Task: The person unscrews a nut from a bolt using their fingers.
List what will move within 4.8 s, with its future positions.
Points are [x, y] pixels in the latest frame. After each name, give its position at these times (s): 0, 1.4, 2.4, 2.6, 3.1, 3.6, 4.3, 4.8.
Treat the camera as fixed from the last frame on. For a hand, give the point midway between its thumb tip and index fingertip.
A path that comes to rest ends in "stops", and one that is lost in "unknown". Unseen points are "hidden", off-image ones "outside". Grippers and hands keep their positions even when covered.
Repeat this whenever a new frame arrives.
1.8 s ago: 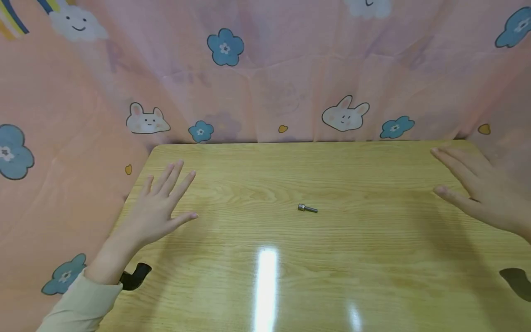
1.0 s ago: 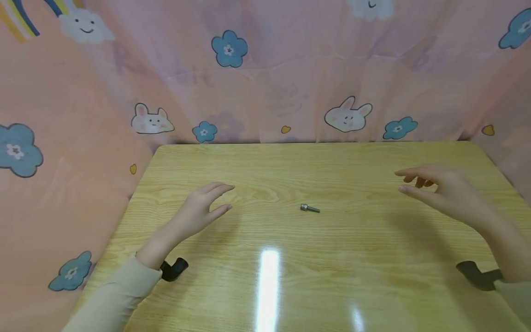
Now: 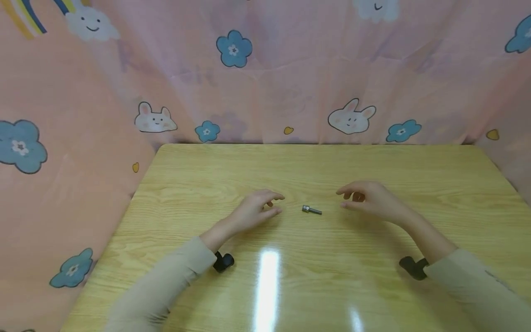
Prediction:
silver metal bolt: [312, 210] [309, 209] [308, 208] [309, 207] [313, 204] [306, 201] stops
left hand: [290, 203] [314, 207] [313, 208] [314, 208] [315, 204] [313, 203] [310, 201] [308, 202]
right hand: [345, 199] [314, 209] [314, 210] [314, 209] [319, 197] [315, 200] stops

